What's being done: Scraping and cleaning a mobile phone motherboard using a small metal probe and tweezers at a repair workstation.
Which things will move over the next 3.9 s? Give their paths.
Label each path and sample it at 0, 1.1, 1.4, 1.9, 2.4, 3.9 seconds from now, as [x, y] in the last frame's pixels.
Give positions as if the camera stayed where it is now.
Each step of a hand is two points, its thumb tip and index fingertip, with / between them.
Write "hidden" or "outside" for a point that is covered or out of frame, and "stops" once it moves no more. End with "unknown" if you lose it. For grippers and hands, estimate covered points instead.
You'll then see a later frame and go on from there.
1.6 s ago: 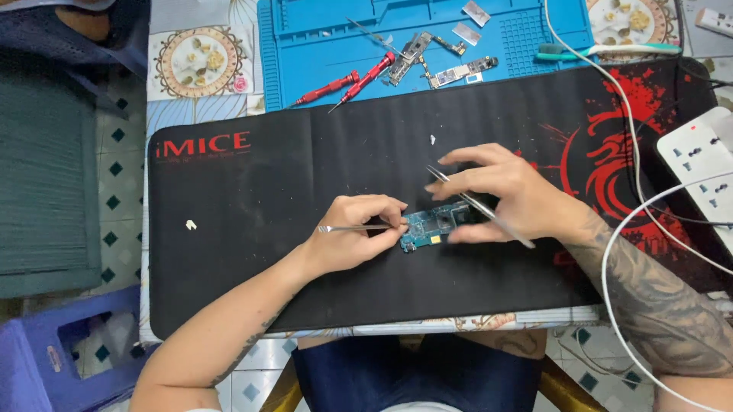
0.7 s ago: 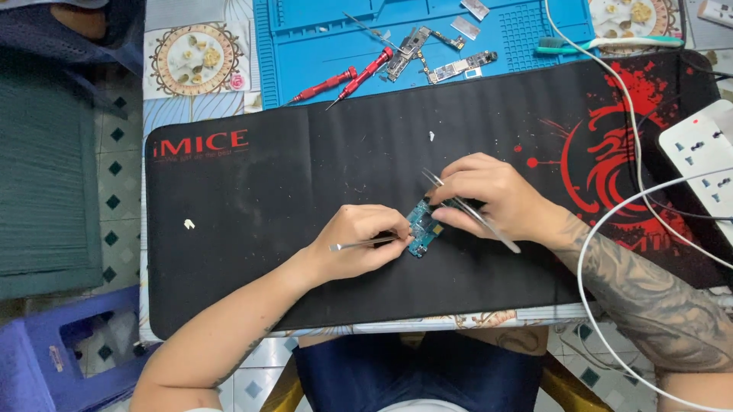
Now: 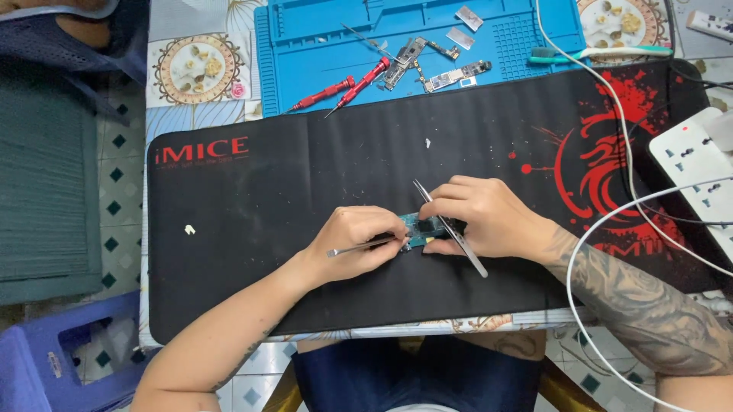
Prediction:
metal tweezers: [451, 229] [461, 215] [470, 215] [486, 218] [476, 227] [475, 231]
right hand: [423, 242]/[426, 216] [429, 203]/[415, 200] [438, 198]/[416, 194] [434, 216]/[438, 219] [436, 230]/[441, 234] [436, 229]/[443, 238]

